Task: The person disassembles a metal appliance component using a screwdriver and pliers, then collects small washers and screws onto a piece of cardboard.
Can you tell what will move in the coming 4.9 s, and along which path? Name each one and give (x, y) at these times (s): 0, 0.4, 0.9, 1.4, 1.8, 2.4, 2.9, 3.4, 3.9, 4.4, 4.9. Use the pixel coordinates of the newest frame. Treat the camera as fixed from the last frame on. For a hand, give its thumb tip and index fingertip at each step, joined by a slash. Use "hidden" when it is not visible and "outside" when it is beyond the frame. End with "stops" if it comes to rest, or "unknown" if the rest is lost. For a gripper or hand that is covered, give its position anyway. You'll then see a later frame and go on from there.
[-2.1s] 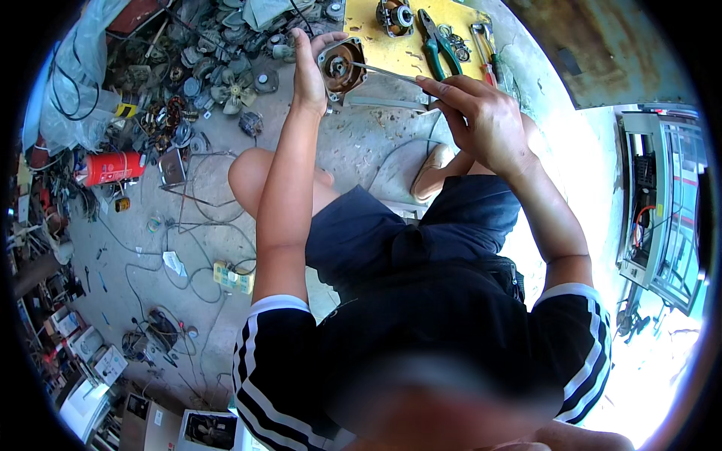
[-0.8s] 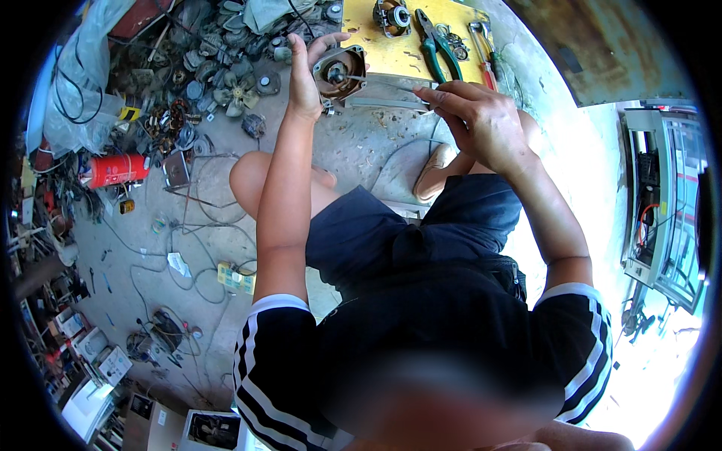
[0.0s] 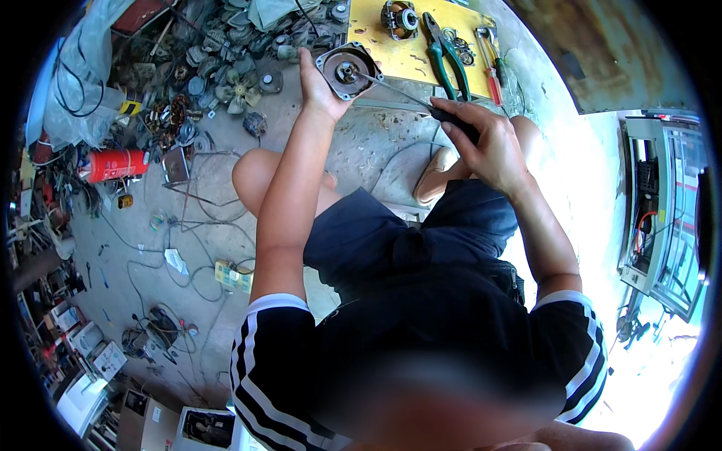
rusty hollow metal motor end cover: (347, 71) (343, 70) (337, 71) (338, 65) (354, 72) (359, 71) (362, 77) (364, 81) (359, 76) (348, 69) (356, 70)
long screwdriver with dark handle: (423, 105) (435, 103) (418, 114) (427, 111) (421, 110) (428, 102) (432, 104) (436, 102) (434, 108) (444, 110) (429, 113)
left hand: (298, 48)/(355, 44) (291, 48)/(346, 42) (285, 52)/(334, 44) (279, 45)/(333, 34) (300, 42)/(352, 38) (303, 45)/(362, 40) (314, 38)/(371, 45) (318, 37)/(379, 47) (305, 45)/(365, 43) (291, 45)/(348, 36) (300, 45)/(357, 38)
right hand: (449, 127)/(438, 100) (457, 127)/(451, 102) (448, 139)/(430, 118) (450, 138)/(443, 110) (443, 134)/(437, 108) (448, 126)/(442, 101) (458, 126)/(448, 100) (462, 128)/(452, 103) (460, 130)/(448, 107) (467, 131)/(460, 108) (451, 133)/(444, 111)

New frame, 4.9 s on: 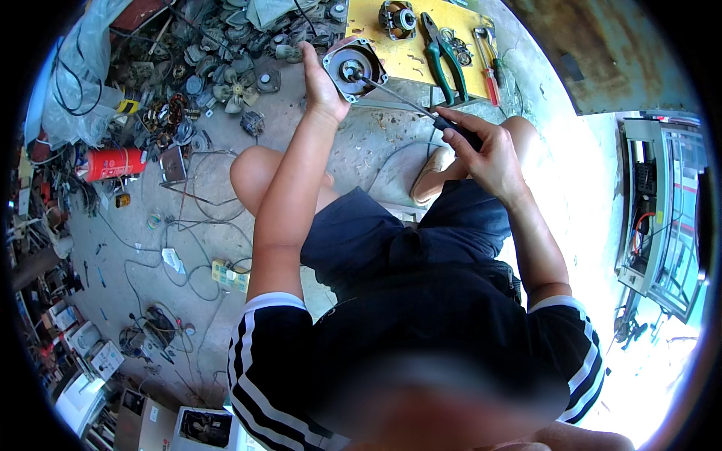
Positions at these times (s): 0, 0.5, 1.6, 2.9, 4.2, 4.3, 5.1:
rusty hollow metal motor end cover: (353, 70) (371, 80) (353, 73) (428, 30) (427, 22) (423, 21) (382, 56)
long screwdriver with dark handle: (426, 113) (435, 104) (444, 111) (485, 67) (488, 72) (488, 71) (474, 96)
left hand: (298, 44)/(355, 38) (321, 44)/(378, 50) (299, 44)/(359, 43) outside/(428, 8) outside/(427, 7) outside/(425, 6) (349, 15)/(392, 34)
right hand: (448, 134)/(441, 111) (450, 125)/(444, 106) (467, 136)/(459, 111) (496, 84)/(492, 67) (496, 87)/(492, 74) (497, 88)/(493, 74) (491, 112)/(485, 95)

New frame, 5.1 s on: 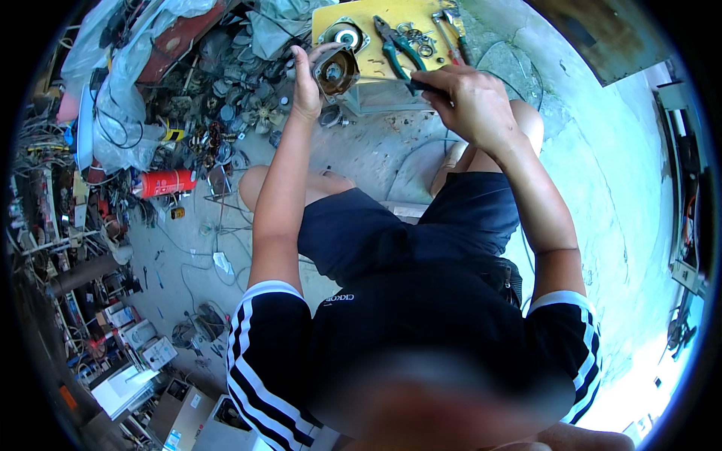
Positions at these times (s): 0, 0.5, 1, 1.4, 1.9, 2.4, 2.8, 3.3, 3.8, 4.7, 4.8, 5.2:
rusty hollow metal motor end cover: (335, 70) (319, 86) (318, 87) (322, 92) (323, 90) (325, 96) (304, 91) (301, 92) (306, 95) stops
long screwdriver with dark handle: (408, 81) (377, 86) (377, 85) (375, 89) (375, 88) (351, 93) (338, 94) (350, 95) (365, 101) (371, 108) stops
left hand: (291, 47)/(342, 47) (269, 66)/(327, 55) (266, 68)/(327, 56) (272, 69)/(333, 63) (272, 68)/(333, 61) (293, 62)/(342, 79) (255, 77)/(308, 65) (251, 79)/(306, 67) (258, 77)/(315, 69) stops
right hand: (432, 92)/(422, 76) (403, 95)/(392, 80) (402, 96)/(393, 80) (402, 97)/(391, 81) (405, 98)/(391, 83) (380, 91)/(356, 85) (365, 100)/(348, 88) (370, 104)/(362, 90) (380, 104)/(372, 95) (385, 112)/(382, 105) stops

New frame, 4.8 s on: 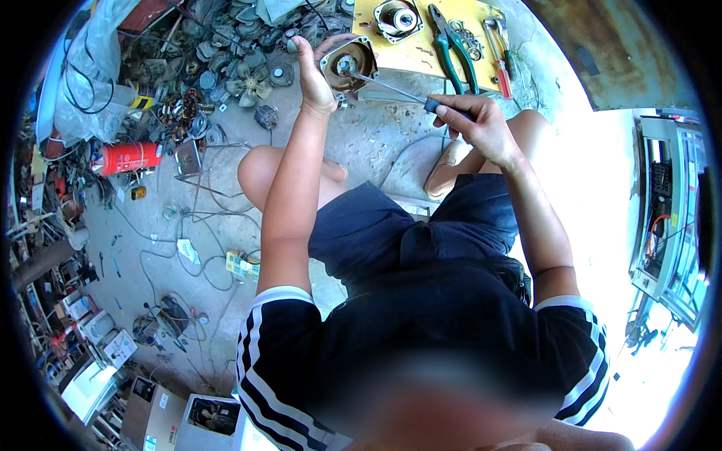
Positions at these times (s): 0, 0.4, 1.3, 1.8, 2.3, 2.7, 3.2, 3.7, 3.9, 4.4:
rusty hollow metal motor end cover: (347, 65) (346, 67) (354, 80) (347, 69) (346, 68) (353, 70) (346, 67) (362, 71) (371, 72) (404, 99)
long screwdriver with dark handle: (420, 100) (420, 100) (422, 100) (424, 102) (428, 102) (420, 108) (430, 105) (424, 120) (435, 121) (453, 129)
left hand: (290, 40)/(352, 37) (292, 39)/(356, 38) (307, 39)/(371, 53) (291, 43)/(352, 40) (294, 42)/(356, 42) (301, 42)/(365, 44) (293, 42)/(356, 40) (324, 48)/(370, 51) (349, 55)/(373, 57) (408, 103)/(403, 91)
right hand: (440, 110)/(431, 100) (440, 111)/(429, 100) (442, 109)/(432, 96) (442, 114)/(431, 107) (445, 115)/(439, 99) (437, 120)/(431, 106) (445, 118)/(438, 104) (442, 131)/(434, 118) (450, 134)/(447, 120) (469, 133)/(460, 133)

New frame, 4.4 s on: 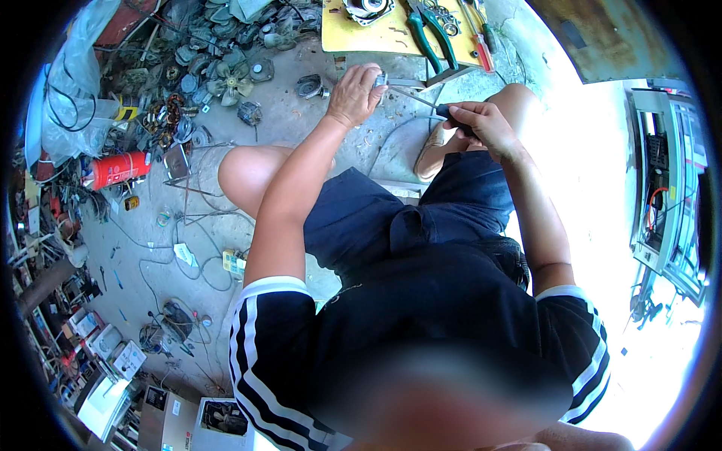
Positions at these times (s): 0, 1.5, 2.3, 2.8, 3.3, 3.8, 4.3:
rusty hollow metal motor end cover: (378, 80) (369, 85) (319, 102) (306, 84) stops
long screwdriver with dark handle: (434, 107) (433, 113) (419, 121) (417, 118) (459, 109) (463, 47) (385, 5)
ribbed metal motor cover with rotor: (368, 7) (368, 7) (368, 7) (368, 7) (368, 7) outside outside
left hand: (386, 85)/(380, 73) (378, 83)/(371, 76) (304, 90)/(315, 97) (292, 93)/(285, 101) outside outside outside/(290, 2)
right hand: (451, 109)/(442, 111) (448, 128)/(445, 117) (436, 131)/(433, 117) (439, 130)/(434, 115) (471, 124)/(465, 108) (468, 66)/(474, 45) (392, 33)/(389, 17)

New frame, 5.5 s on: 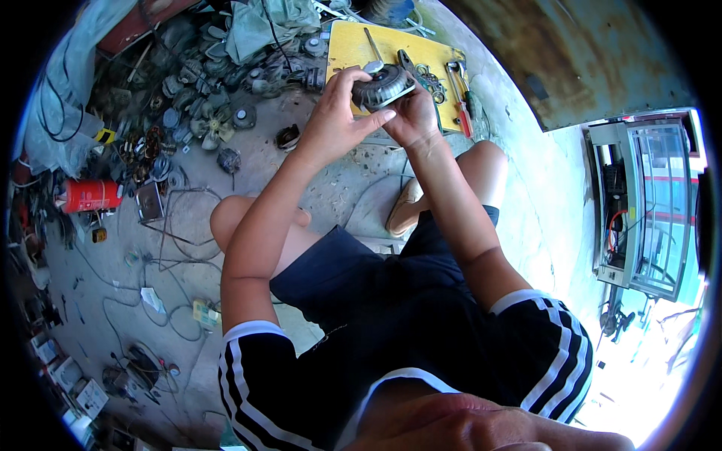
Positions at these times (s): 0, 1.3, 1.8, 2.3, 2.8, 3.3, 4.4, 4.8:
ribbed metal motor cover with rotor: (382, 88) (374, 88) (378, 96) (386, 144) (413, 182) (445, 234) (323, 107) (351, 96)
left hand: (388, 115)/(366, 74) (384, 109)/(354, 53) (392, 126)/(360, 44) (401, 186)/(392, 102) (419, 228)/(417, 143) (442, 252)/(486, 198) (287, 80)/(336, 93) (312, 73)/(363, 82)
right hand: (405, 70)/(378, 62) (409, 65)/(403, 52) (393, 88)/(393, 78) (404, 149)/(401, 145) (429, 198)/(426, 185) (466, 238)/(466, 218) (339, 172)/(335, 175) (379, 133)/(370, 134)

